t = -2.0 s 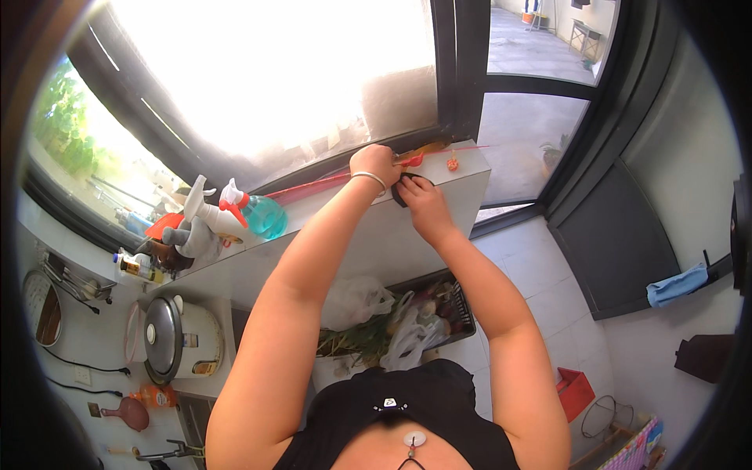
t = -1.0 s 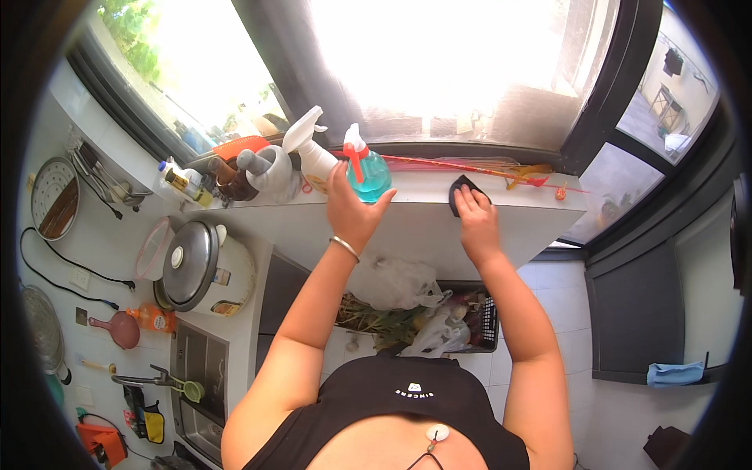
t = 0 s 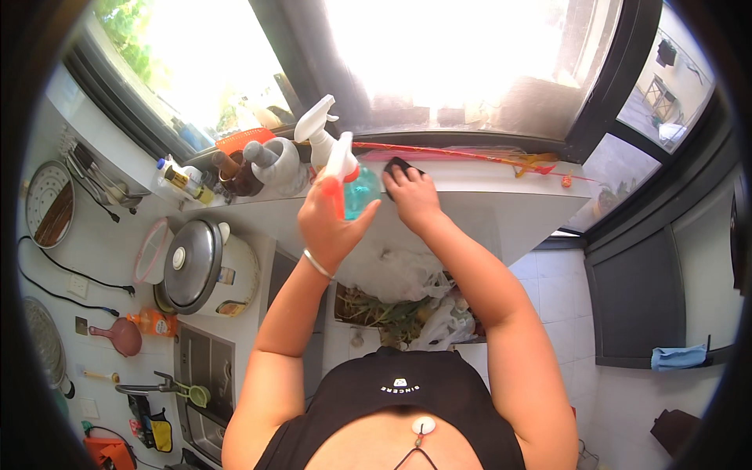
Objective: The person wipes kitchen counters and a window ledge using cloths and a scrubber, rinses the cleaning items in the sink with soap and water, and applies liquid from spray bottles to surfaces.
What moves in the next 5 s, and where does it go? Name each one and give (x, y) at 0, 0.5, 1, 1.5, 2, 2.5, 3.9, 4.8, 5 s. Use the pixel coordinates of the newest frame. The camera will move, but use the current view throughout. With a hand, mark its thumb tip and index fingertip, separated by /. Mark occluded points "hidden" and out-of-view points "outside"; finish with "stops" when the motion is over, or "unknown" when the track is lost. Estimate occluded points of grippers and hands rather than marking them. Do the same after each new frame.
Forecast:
dark blue cleaning cloth: (398, 174) (469, 188) (380, 195) (368, 171) (346, 184) (352, 188) (410, 215) (252, 341) (243, 330)
teal spray bottle with red trigger: (355, 188) (412, 154) (400, 160) stops
white spray bottle: (322, 146) (322, 146) (332, 145) (240, 169) (257, 221) (269, 213) (325, 156) stops
left hand: (376, 200)/(342, 164) (427, 170)/(394, 138) (362, 161)/(306, 140) (281, 183)/(237, 161) (284, 235)/(251, 212) (296, 227)/(258, 202) (368, 334)/(357, 317) (256, 443)/(243, 443) (257, 445)/(243, 450)
right hand: (403, 194)/(392, 173) (473, 207)/(465, 183) (393, 216)/(382, 187) (363, 195)/(362, 169) (353, 200)/(342, 175) (341, 203)/(338, 180) (417, 199)/(410, 168) (257, 342)/(242, 327) (250, 343)/(239, 324)

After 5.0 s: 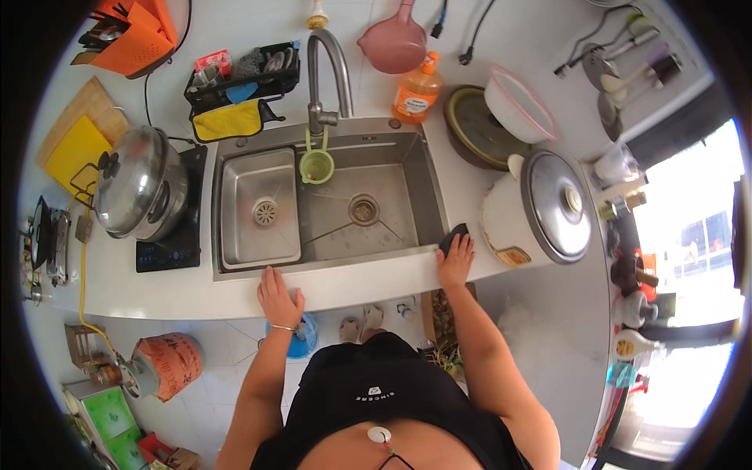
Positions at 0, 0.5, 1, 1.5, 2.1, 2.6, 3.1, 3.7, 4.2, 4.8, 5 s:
dark blue cleaning cloth: (454, 240) (414, 146) (345, 110) (357, 98) (335, 82) (370, 133) (346, 22) outside (362, 101) (298, 116) (280, 128)
right hand: (440, 251)/(461, 234) (413, 159)/(411, 142) (338, 130)/(329, 116) (366, 109)/(357, 97) (346, 93)/(334, 82) (375, 123)/(365, 116) (347, 47)/(340, 29) (349, 14)/outside (367, 97)/(363, 96) (289, 130)/(295, 119) (279, 133)/(286, 118)

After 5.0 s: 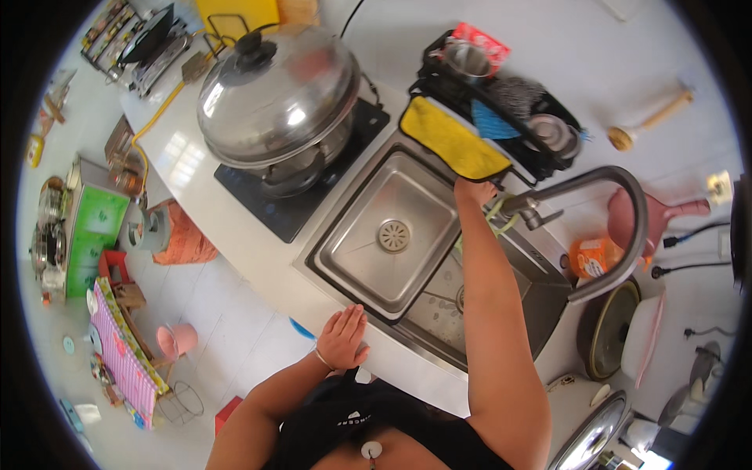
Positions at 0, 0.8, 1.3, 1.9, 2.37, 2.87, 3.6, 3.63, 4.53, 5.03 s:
dark blue cleaning cloth: (480, 167) (375, 154) (292, 253) (473, 386) (474, 376) (357, 310) (288, 268) (288, 266) (205, 185) (208, 168)
left hand: (368, 347)/(365, 316) (367, 346)/(367, 316) (367, 342)/(371, 321) (250, 360)/(248, 357) (275, 374)/(275, 373) (274, 408)/(272, 407) (240, 430)/(245, 432) (242, 432)/(246, 434) (198, 396)/(204, 398) (200, 389)/(204, 395)
right hand: (472, 165)/(490, 158) (369, 185)/(360, 169) (286, 286)/(276, 266) (455, 403)/(462, 390) (449, 391)/(461, 376) (356, 337)/(344, 320) (301, 289)/(292, 279) (301, 288)/(293, 278) (211, 203)/(210, 197) (207, 174)/(210, 170)

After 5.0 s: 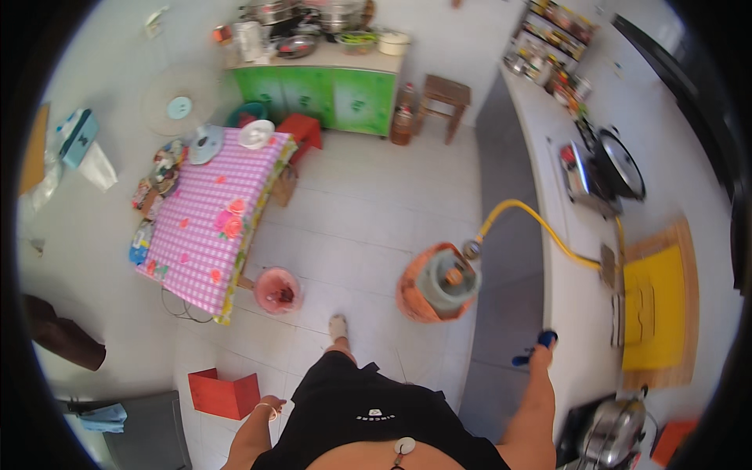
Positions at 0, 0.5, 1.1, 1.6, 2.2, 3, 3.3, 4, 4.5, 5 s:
dark blue cleaning cloth: (542, 344) (549, 292) (432, 145) (449, 154) (444, 170) (379, 79) (337, 51) (332, 54) (320, 50) (322, 49)
left hand: (286, 401)/(281, 405) (274, 266)/(274, 271) (271, 259)/(272, 259) (273, 197)/(271, 204) (280, 169)/(278, 173) (313, 101)/(310, 106) (311, 86)/(310, 91) (299, 68)/(299, 71) (289, 62)/(288, 65) (280, 73)/(278, 77)
right hand: (538, 348)/(538, 345) (565, 284)/(567, 279) (446, 133)/(442, 133) (456, 140)/(455, 143) (453, 163)/(451, 165) (385, 73)/(382, 74) (334, 58)/(334, 53) (319, 61)/(322, 53) (311, 52)/(317, 47) (312, 51)/(320, 45)

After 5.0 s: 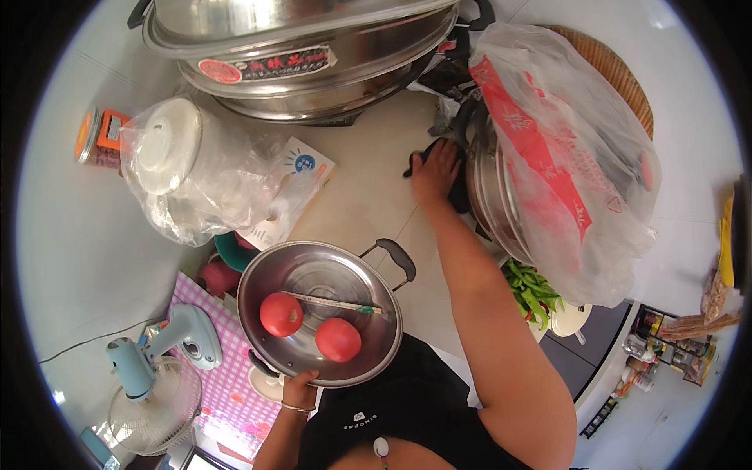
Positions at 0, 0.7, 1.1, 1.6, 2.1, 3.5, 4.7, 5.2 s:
dark blue cleaning cloth: (439, 172) (435, 177) (405, 132) (374, 251) (439, 280) (476, 396) (466, 451) (385, 440)
steel pan holding two tomatoes: (320, 314) (318, 327) (311, 340) (314, 322) (370, 259) (377, 257) stops
left hand: (314, 373)/(308, 353) (322, 388)/(315, 371) (320, 401)/(313, 387) (318, 376)/(316, 363) (350, 305)/(350, 299) (443, 372)/(437, 370) (551, 368)/(548, 368) (531, 416)/(528, 414)
right hand: (412, 163)/(439, 145) (402, 174)/(426, 153) (365, 135)/(382, 109) (338, 266)/(336, 240) (407, 289)/(424, 265) (480, 398)/(482, 395) (468, 457)/(465, 456) (387, 448)/(386, 443)

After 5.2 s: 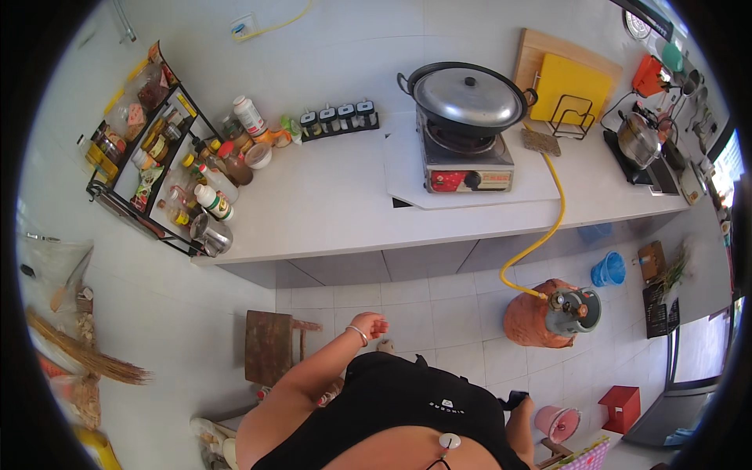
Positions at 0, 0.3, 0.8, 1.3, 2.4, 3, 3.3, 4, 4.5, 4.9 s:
dark blue cleaning cloth: (513, 401) (509, 380) (480, 306) (488, 389) (494, 460) outside outside (588, 435) (636, 392) (670, 313)
left hand: (383, 315)/(383, 318) (421, 322)/(420, 324) (418, 293)/(419, 297) (414, 276)/(411, 277) (527, 368)/(525, 369) (590, 381)/(587, 381) (602, 383)/(599, 380) (634, 320)/(630, 316) (630, 284)/(626, 283) (624, 284)/(620, 285)
right hand: (524, 392)/(520, 391) (520, 372)/(515, 369) (494, 300)/(490, 298) (502, 384)/(499, 381) outside/(499, 469) outside outside (595, 441)/(595, 438) (642, 394)/(642, 392) (674, 313)/(673, 312)

